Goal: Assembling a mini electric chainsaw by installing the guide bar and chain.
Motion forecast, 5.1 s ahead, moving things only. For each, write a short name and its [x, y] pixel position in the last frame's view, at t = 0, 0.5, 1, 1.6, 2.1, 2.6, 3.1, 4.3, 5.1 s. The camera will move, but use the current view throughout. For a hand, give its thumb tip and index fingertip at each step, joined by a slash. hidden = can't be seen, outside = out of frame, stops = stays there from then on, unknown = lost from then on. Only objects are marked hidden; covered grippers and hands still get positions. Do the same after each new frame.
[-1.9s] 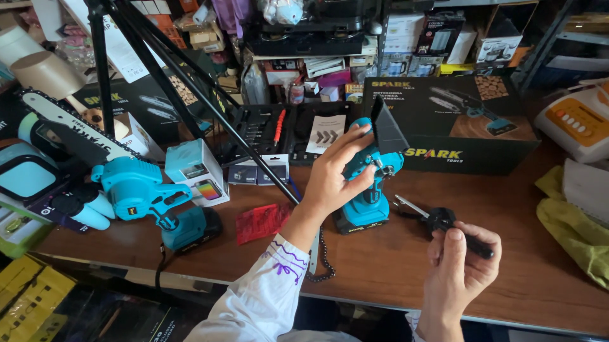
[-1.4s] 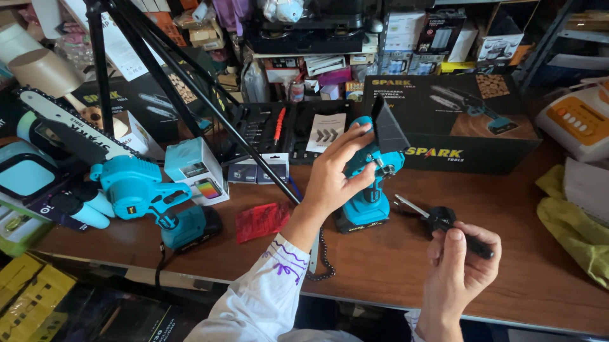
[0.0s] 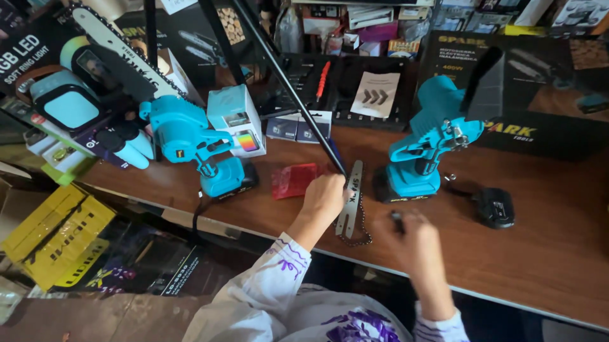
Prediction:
black-handled screwdriver: [397, 222] [361, 224] [360, 223] [399, 215] [494, 197] [495, 196] [522, 160] [512, 146] hidden
short SPARK guide bar with chain: [351, 199] [349, 198] [351, 197] [367, 172] [457, 136] [472, 130] [481, 85] [469, 77] [464, 78]
left hand: [350, 193]/[340, 192] [344, 190]/[338, 192] [350, 192]/[346, 188] [358, 176]/[356, 170] [439, 144]/[436, 129] [457, 142]/[452, 129] [466, 102]/[459, 92] [457, 92]/[449, 80] [455, 95]/[447, 79]
right hand: [383, 221]/[390, 226] [345, 235]/[361, 212] [341, 235]/[361, 214] [367, 215]/[374, 200] [453, 185]/[470, 153] [446, 181]/[457, 171] [483, 140]/[495, 133] [483, 129]/[517, 117] [457, 134]/[488, 89]

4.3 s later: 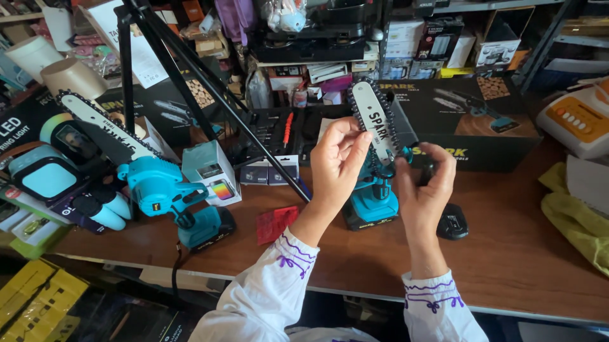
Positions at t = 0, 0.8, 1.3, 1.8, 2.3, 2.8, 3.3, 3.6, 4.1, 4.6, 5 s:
short SPARK guide bar with chain: [375, 123] [374, 124] [372, 124] [363, 126] [360, 120] [365, 115] [365, 117] [359, 121] [373, 128] [382, 130] [383, 137]
left hand: [369, 136]/[362, 127] [368, 138]/[361, 126] [368, 139]/[359, 121] [374, 142]/[359, 139] [372, 133]/[357, 121] [376, 134]/[358, 137] [377, 134]/[372, 125] [391, 142]/[375, 124] [410, 152]/[378, 150] [401, 155]/[376, 154] [416, 147]/[391, 142]
right hand: [401, 161]/[422, 149] [385, 167]/[401, 129] [384, 166]/[403, 130] [382, 165]/[407, 130] [384, 162]/[409, 130] [384, 159]/[410, 130] [384, 160]/[412, 130] [388, 160]/[412, 131] [396, 166]/[416, 136] [401, 169]/[416, 138] [401, 169]/[419, 137]

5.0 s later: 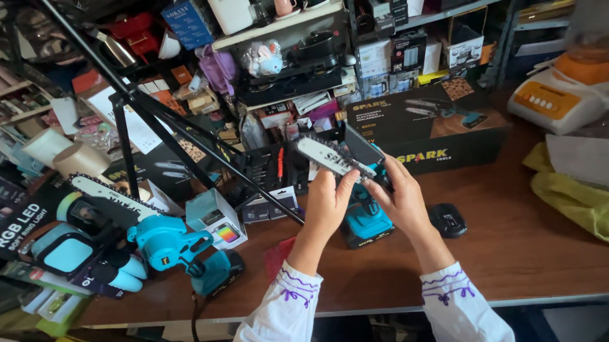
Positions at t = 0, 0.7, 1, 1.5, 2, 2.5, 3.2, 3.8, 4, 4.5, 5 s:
black-handled screwdriver: hidden [409, 210] [413, 220] [415, 229] [418, 191] [430, 172] [425, 163] [409, 167] [403, 167] stops
short SPARK guide bar with chain: [333, 160] [319, 192] [315, 234] [333, 257] [314, 232] stops
teal mini chainsaw body with black guard: [364, 191] [364, 191] [364, 191] [364, 191] [364, 191] [367, 186] [384, 203] stops
left hand: [362, 163]/[344, 162] [347, 206]/[337, 207] [328, 250]/[323, 256] [340, 263]/[328, 260] [351, 216]/[321, 168] [363, 181]/[349, 148] [403, 204]/[376, 151] [399, 197]/[374, 157] stops
right hand: [365, 182]/[374, 151] [395, 200]/[399, 171] [402, 217]/[408, 197] [403, 225]/[406, 215] [421, 194]/[424, 182] [441, 169]/[462, 141] [440, 168]/[456, 140] [422, 171]/[428, 144] [415, 171]/[421, 144] [414, 174]/[414, 153] [420, 175]/[420, 155]

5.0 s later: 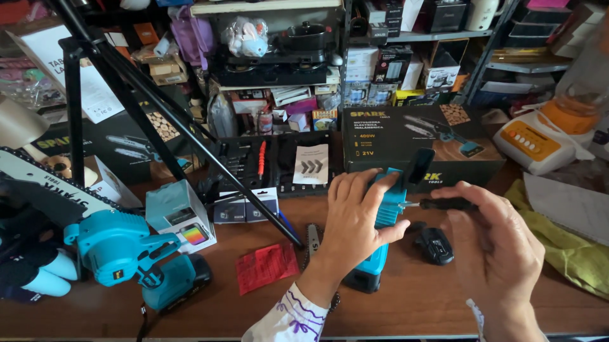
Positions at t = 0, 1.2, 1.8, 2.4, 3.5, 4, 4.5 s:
black-handled screwdriver: [440, 203] [454, 212] [442, 201] [438, 201] [422, 198] [422, 203] [428, 202]
left hand: [409, 220]/[394, 178] [410, 220]/[395, 178] [410, 220]/[396, 178] [411, 220]/[396, 178] [405, 220]/[399, 178] [405, 221]/[399, 179] [414, 232]/[399, 178]
right hand: [459, 210]/[464, 189] [480, 215]/[484, 202] [461, 204]/[463, 184] [458, 206]/[457, 181] [425, 208]/[421, 187] [427, 209]/[417, 194] [441, 202]/[413, 195]

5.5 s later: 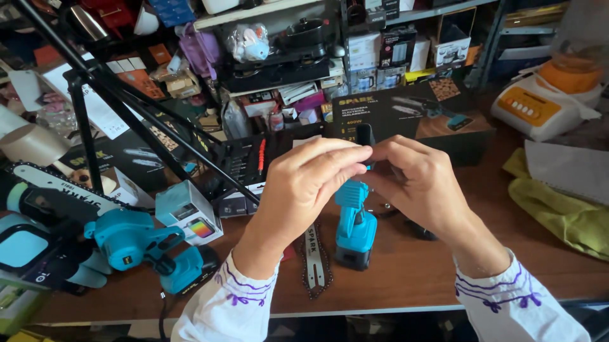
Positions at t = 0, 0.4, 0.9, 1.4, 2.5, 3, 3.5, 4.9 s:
black-handled screwdriver: [365, 164] [352, 162] [349, 163] [358, 164] [355, 166] [364, 170] [364, 181] [364, 174]
left hand: [360, 167]/[368, 149] [362, 169]/[352, 152] [371, 171]/[343, 158] [366, 170]/[364, 152] [371, 173]/[346, 160] [366, 182]/[363, 158] [368, 184]/[353, 164] [362, 182]/[357, 157]
right hand: [360, 175]/[366, 159] [362, 171]/[358, 161] [367, 176]/[354, 157] [360, 177]/[362, 154] [366, 180]/[367, 168] [373, 185]/[368, 174] [381, 193]/[379, 181] [371, 188]/[378, 175]

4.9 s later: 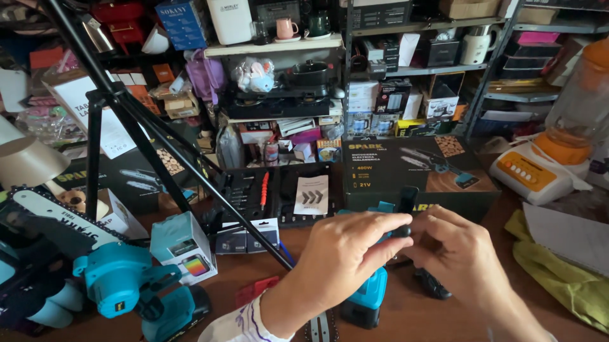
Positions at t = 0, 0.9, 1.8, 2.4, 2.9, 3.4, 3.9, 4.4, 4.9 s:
black-handled screwdriver: [402, 232] [399, 230] [398, 227] [402, 228] [393, 223] [398, 227] stops
left hand: [410, 245]/[408, 218] [415, 241]/[396, 223] [414, 256]/[407, 210] [407, 241]/[422, 214] [409, 251]/[398, 206] [405, 241]/[407, 215] [410, 250]/[406, 210] [412, 242]/[400, 223] [417, 244]/[396, 219]
right hand: [401, 244]/[409, 232] [406, 245]/[403, 229] [405, 244]/[402, 227] [406, 240]/[399, 233] [401, 241]/[397, 223] [402, 244]/[397, 229] [412, 246]/[406, 221] [409, 242]/[404, 232] [409, 242]/[403, 234]

